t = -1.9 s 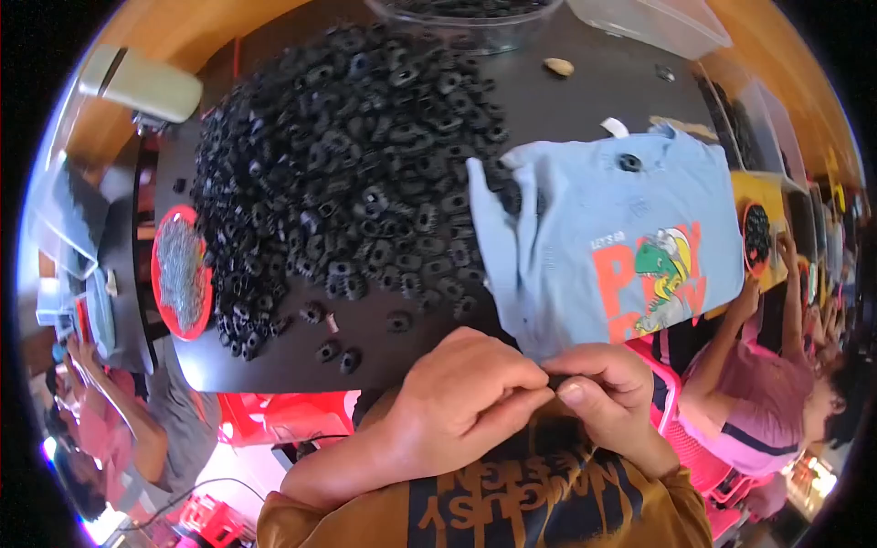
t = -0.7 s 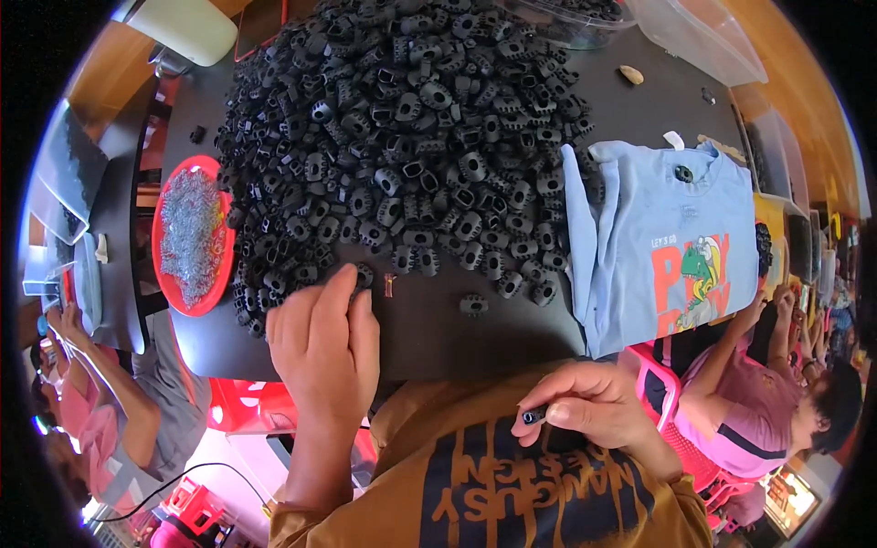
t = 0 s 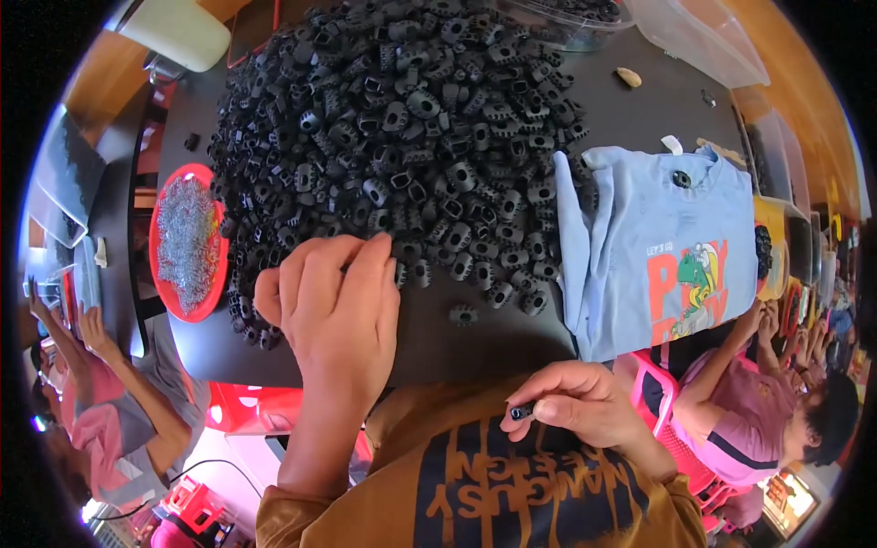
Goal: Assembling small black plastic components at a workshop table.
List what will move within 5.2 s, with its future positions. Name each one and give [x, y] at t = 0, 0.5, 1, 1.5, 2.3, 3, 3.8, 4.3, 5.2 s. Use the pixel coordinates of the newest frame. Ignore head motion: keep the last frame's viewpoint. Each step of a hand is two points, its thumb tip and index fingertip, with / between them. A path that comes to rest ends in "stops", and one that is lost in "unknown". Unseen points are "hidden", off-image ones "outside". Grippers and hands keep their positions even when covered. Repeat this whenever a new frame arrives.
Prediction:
black plastic cord lock housing: [522, 411] [539, 400] [555, 368] [565, 369] [571, 388] [567, 385] [587, 356] hidden hidden
small black plastic plunger: hidden hidden [543, 363] [543, 363] [559, 383] hidden hidden hidden hidden
left hand: [380, 269]/[381, 239] [371, 271]/[375, 241] [534, 374]/[548, 353] [529, 372]/[552, 348] [542, 387]/[563, 366] [539, 398]/[576, 360] [561, 369]/[598, 344] outside [670, 195]/[689, 183]
right hand: [540, 405]/[513, 404] [557, 392]/[526, 391] [580, 361]/[543, 354] [573, 388]/[560, 354] [565, 402]/[571, 377] [569, 399]/[572, 381] [594, 373]/[580, 367] [603, 383]/[589, 361] [588, 389]/[570, 380]

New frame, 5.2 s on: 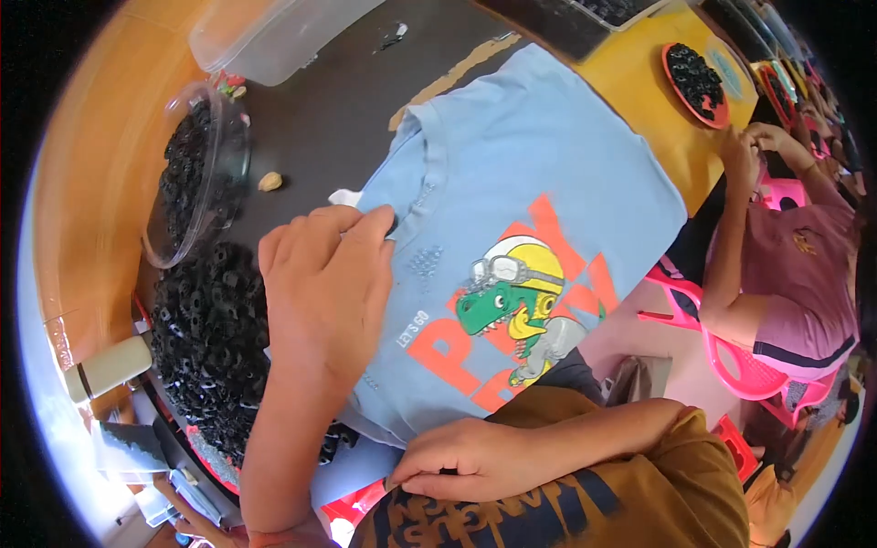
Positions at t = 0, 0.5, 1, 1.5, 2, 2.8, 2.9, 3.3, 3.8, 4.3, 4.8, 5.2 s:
black plastic cord lock housing: [392, 222] [383, 360] [442, 417] [449, 398] [454, 389] [402, 486] [396, 492] [391, 491] [377, 508] [380, 511] [383, 498] [386, 499]
left hand: [383, 256]/[387, 223] [368, 374]/[353, 332] [392, 372]/[387, 370] [420, 294]/[402, 289] [399, 325]/[392, 322] [395, 501]/[378, 502] [394, 501]/[377, 504] [398, 500]/[377, 503] [398, 515]/[371, 511] [305, 443]/[286, 433] [291, 426]/[272, 413] [266, 426]/[255, 420]
right hand: [414, 490]/[401, 484] [436, 450]/[419, 421] [443, 431]/[434, 402] [447, 412]/[442, 384] [455, 406]/[446, 379] [414, 474]/[397, 461] [408, 482]/[396, 467] [408, 489]/[390, 472] [391, 508]/[379, 498] [400, 518]/[385, 507] [404, 506]/[387, 495] [405, 505]/[388, 493]

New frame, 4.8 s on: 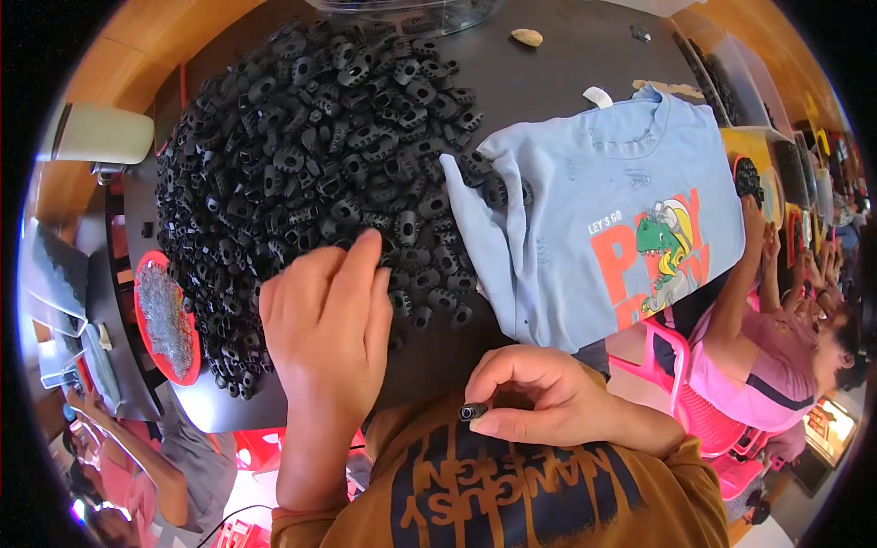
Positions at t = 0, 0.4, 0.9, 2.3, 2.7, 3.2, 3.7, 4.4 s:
black plastic cord lock housing: [473, 411] [477, 413] [479, 412] [499, 395] [474, 412] [481, 433] [500, 442] [535, 413]
small black plastic plunger: hidden hidden hidden hidden [302, 390] [453, 437] [484, 445] [519, 412]
left hand: [372, 279]/[368, 245] [322, 269]/[317, 250] [347, 263]/[342, 239] [280, 363]/[266, 347] [297, 399]/[294, 384] [435, 447]/[448, 425] [461, 448]/[481, 434] [505, 431]/[521, 391]
right hand: [483, 429]/[474, 409] [487, 428]/[478, 407] [490, 428]/[478, 405] [503, 409]/[498, 388] [478, 429]/[473, 412] [490, 450]/[482, 429] [503, 453]/[505, 436] [542, 428]/[539, 417]

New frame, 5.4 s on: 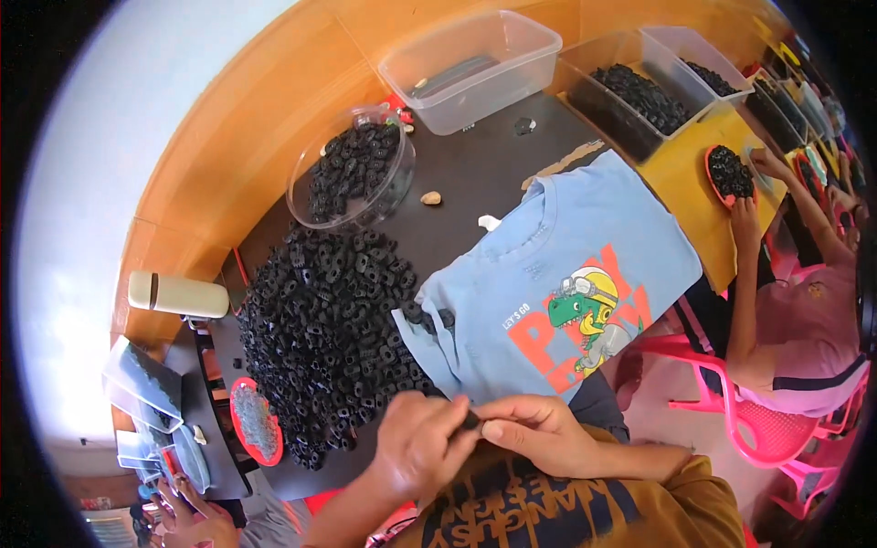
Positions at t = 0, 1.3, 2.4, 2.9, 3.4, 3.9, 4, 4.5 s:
black plastic cord lock housing: hidden hidden hidden hidden [426, 479] [522, 382] [525, 373] hidden
right hand: [491, 431]/[471, 420] [372, 512]/[367, 505] [431, 505]/[429, 502] [432, 499]/[430, 497] [440, 475]/[425, 468] [519, 399]/[515, 372] [522, 390]/[519, 363] [519, 399]/[514, 370]

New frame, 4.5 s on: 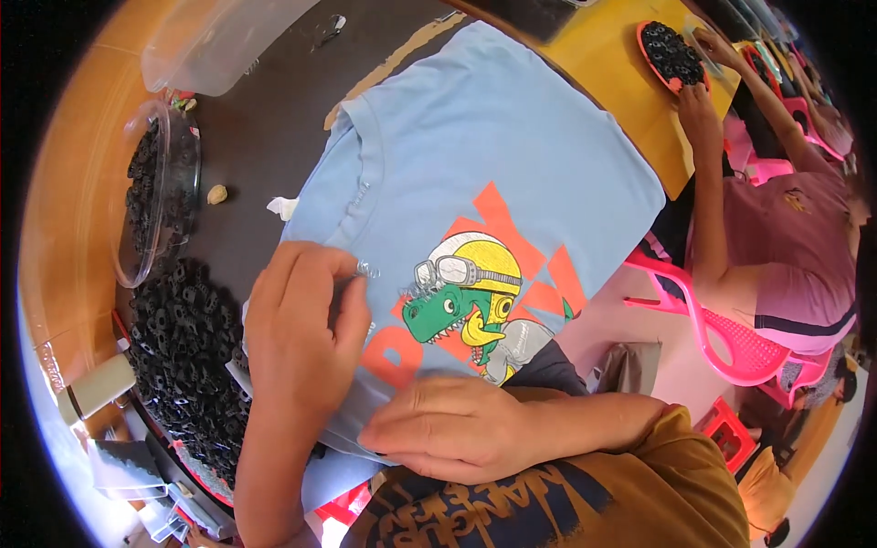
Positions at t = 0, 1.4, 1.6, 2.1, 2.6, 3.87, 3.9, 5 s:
black plastic cord lock housing: hidden hidden hidden hidden [392, 437] [361, 517] [360, 519] [349, 494]
left hand: [350, 289]/[346, 275] [396, 314]/[398, 293] [411, 305]/[422, 269] [420, 309]/[442, 271] [433, 291]/[434, 270] [361, 524]/[349, 518] [358, 524]/[347, 519] [313, 487]/[288, 481]
right hand: [397, 457]/[370, 436] [406, 459]/[376, 439] [404, 459]/[376, 438] [410, 462]/[378, 441] [403, 443]/[379, 425] [379, 519]/[353, 516] [378, 520]/[353, 517] [360, 498]/[336, 489]

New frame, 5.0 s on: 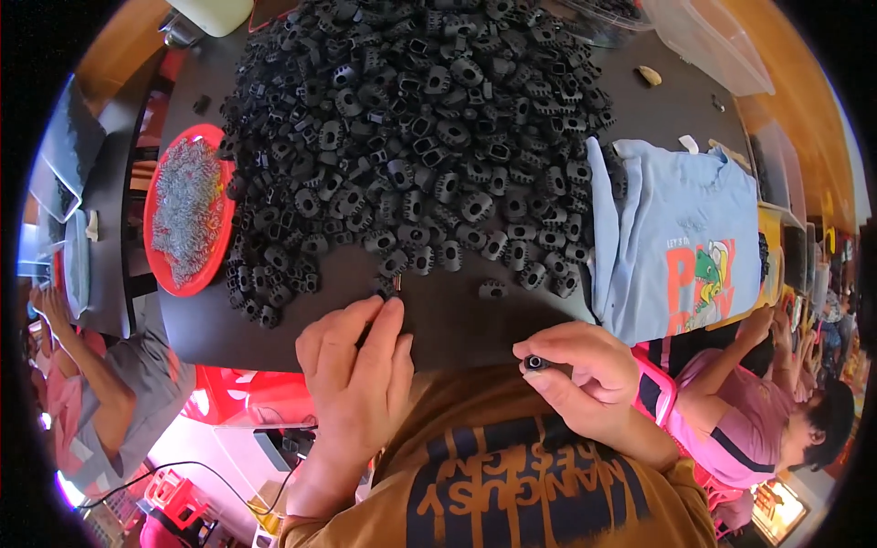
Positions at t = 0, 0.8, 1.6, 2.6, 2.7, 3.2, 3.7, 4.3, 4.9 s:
black plastic cord lock housing: [536, 363] [539, 363] [528, 360] [605, 371] [614, 366] [621, 365] [614, 375] [620, 396] [618, 372]
small black plastic plunger: hidden hidden hidden [600, 370] [611, 370] [616, 364] [605, 367] [616, 391] hidden
left hand: [397, 340]/[391, 304] [343, 292]/[339, 258] [350, 264]/[360, 222] [589, 385]/[593, 356] [601, 381]/[606, 356] [609, 368]/[612, 344] [594, 372]/[602, 352] [596, 386]/[631, 373] [602, 383]/[638, 359]
right hand: [530, 377]/[531, 348] [532, 379]/[530, 351] [527, 372]/[526, 348] [599, 385]/[608, 358] [607, 385]/[618, 357] [610, 384]/[634, 356] [604, 387]/[628, 364] [620, 403]/[630, 388] [620, 387]/[621, 369]

